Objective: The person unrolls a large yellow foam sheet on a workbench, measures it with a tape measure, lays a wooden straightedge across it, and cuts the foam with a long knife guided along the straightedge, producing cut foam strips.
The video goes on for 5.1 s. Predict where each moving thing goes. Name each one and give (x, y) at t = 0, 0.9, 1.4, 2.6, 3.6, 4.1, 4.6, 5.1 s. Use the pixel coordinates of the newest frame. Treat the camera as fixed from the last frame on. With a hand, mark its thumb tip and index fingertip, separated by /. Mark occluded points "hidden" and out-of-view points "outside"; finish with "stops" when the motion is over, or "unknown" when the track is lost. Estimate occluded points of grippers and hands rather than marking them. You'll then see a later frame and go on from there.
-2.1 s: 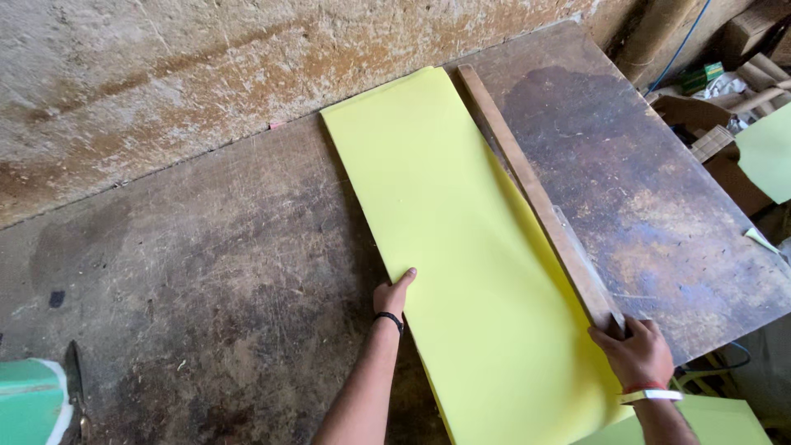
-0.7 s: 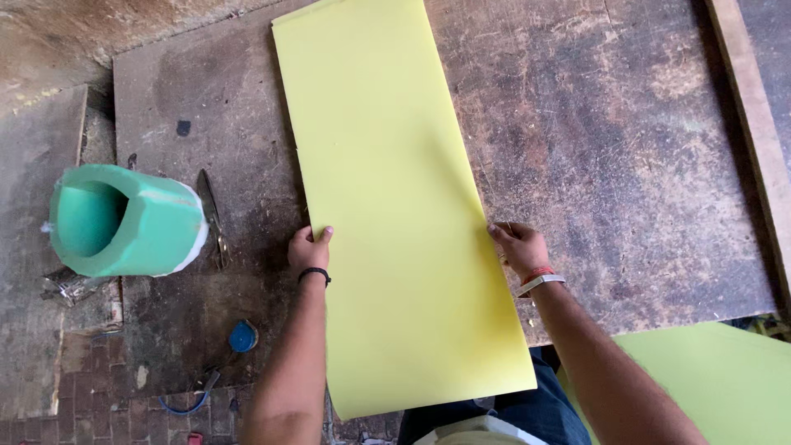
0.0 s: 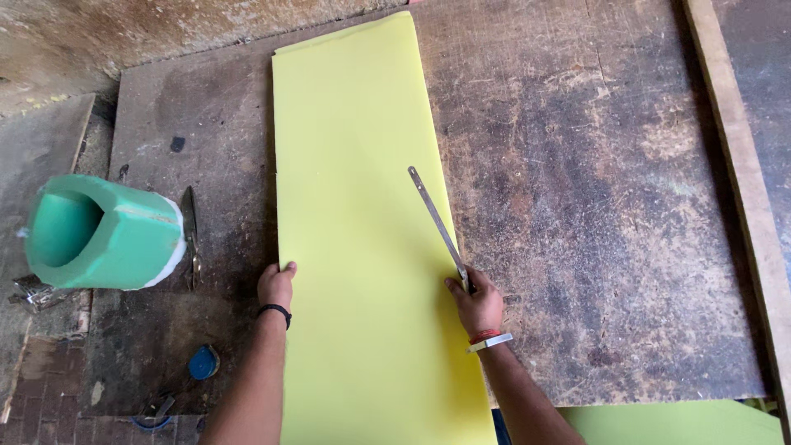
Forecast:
folded yellow foam sheet: (365, 229) (366, 224) (368, 226) (382, 224) stops
long flat steel ruler blade: (442, 231) (447, 219) (451, 219) (298, 282) (482, 219) (380, 347) (390, 361) (392, 370)
blue tape measure: (204, 362) (204, 362) (204, 362) (228, 356) (285, 288) (288, 294) stops
left hand: (293, 261)/(292, 263) (294, 257)/(284, 256) (306, 263)/(280, 246) (272, 341)/(275, 308) (308, 285)/(307, 280) (316, 290)/(313, 289) stops
right hand: (449, 281)/(460, 267) (447, 276)/(459, 267) (451, 274)/(462, 267) (297, 338)/(304, 334) (457, 254)/(477, 261) (374, 378)/(386, 351) (389, 394)/(395, 370) (389, 397)/(394, 372)

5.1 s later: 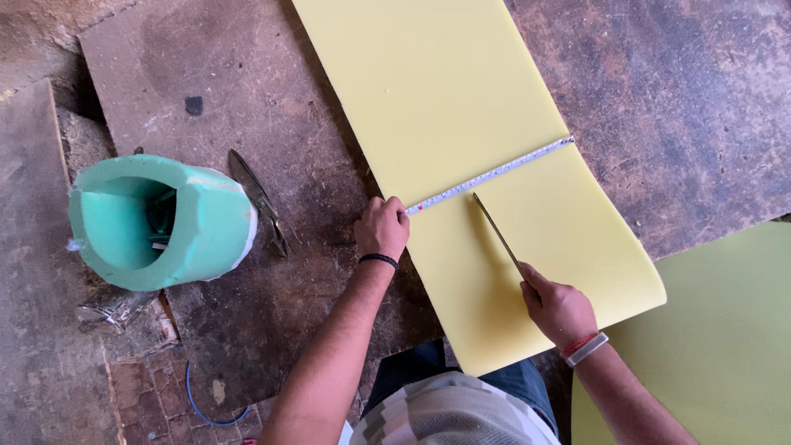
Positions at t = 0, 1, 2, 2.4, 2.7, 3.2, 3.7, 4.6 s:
long wooden straightedge: outside outside outside outside outside outside outside (667, 36)
long flat steel ruler blade: (514, 260) (513, 193) (452, 109) (449, 107) (450, 110) (541, 133) outside (732, 136)
blue tape measure: (397, 215) (358, 106) (325, 61) (324, 60) (325, 62) (321, 67) (426, 162) (345, 229)
left hand: (403, 215)/(398, 214) (365, 115)/(368, 113) (344, 74)/(343, 73) (344, 73)/(343, 73) (345, 73)/(344, 75) (338, 76)/(336, 72) (419, 158)/(410, 153) (347, 216)/(336, 213)
right hand: (521, 283)/(515, 262) (511, 214)/(512, 197) (458, 133)/(458, 113) (456, 129)/(457, 112) (458, 133)/(456, 116) (534, 162)/(540, 145) outside (706, 201)/(735, 201)

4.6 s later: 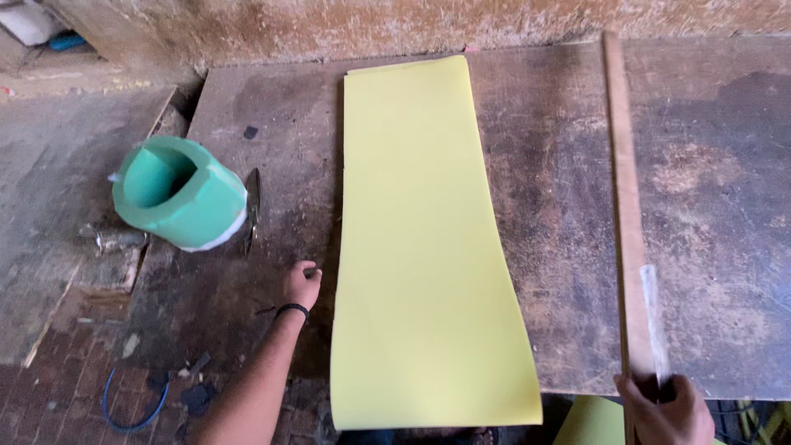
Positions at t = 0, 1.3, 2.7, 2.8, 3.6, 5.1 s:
long wooden straightedge: (630, 235) (401, 250) (378, 267) (376, 265) (384, 242) (386, 243)
long flat steel ruler blade: (656, 331) (396, 366) (497, 301) (495, 299) (477, 224) (435, 244)
left hand: (321, 269)/(315, 263) (412, 244)/(396, 205) (393, 261)/(387, 208) (387, 263)/(385, 214) (395, 236)/(385, 224) (373, 202)/(381, 159)
right hand: (625, 383)/(655, 396) (395, 390)/(419, 380) (477, 326)/(512, 315) (474, 324)/(506, 318) (470, 250)/(491, 236) (431, 270)/(443, 252)

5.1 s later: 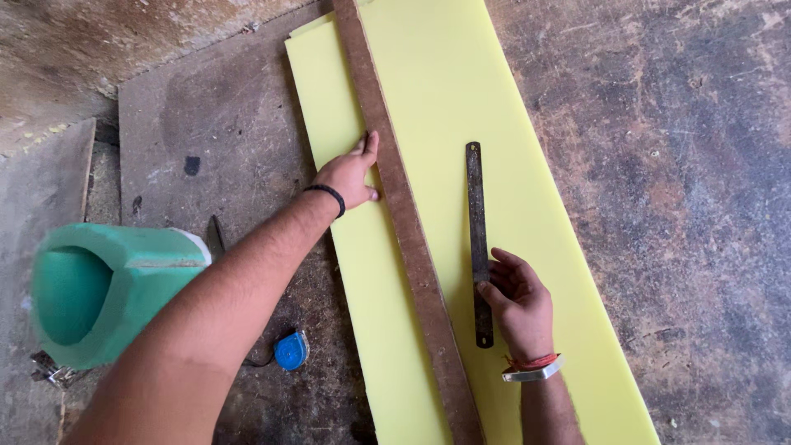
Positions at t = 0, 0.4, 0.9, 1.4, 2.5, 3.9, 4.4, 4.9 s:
long wooden straightedge: (409, 235) (416, 246) (421, 253) (421, 224) (419, 218) (445, 320) (445, 326) (447, 339)
long flat steel ruler blade: (478, 245) (494, 238) (500, 268) (434, 96) (386, 70) (470, 381) outside outside
left hand: (376, 198)/(371, 131) (387, 184)/(374, 136) (408, 209)/(383, 139) (415, 219)/(386, 135) (416, 227)/(393, 171) (458, 395)/(451, 332) (457, 398)/(436, 319) (452, 396)/(439, 332)
right hand: (482, 287)/(493, 254) (517, 288)/(516, 258) (514, 343)/(512, 346) (449, 145)/(453, 132) (400, 107)/(394, 79) (468, 427)/(470, 386) outside outside

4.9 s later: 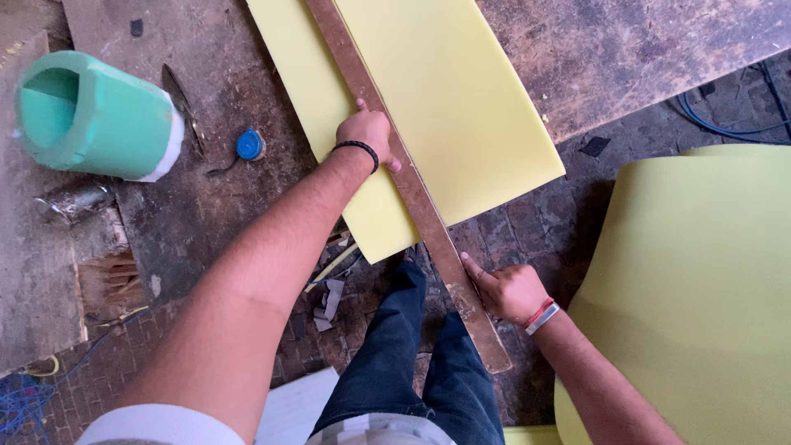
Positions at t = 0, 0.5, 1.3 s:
long wooden straightedge: (383, 124) (379, 121) (378, 104)
long flat steel ruler blade: (462, 257) (450, 242) (619, 178)
right hand: (482, 283)/(465, 251) (472, 270)/(457, 239) (531, 219)/(527, 207)

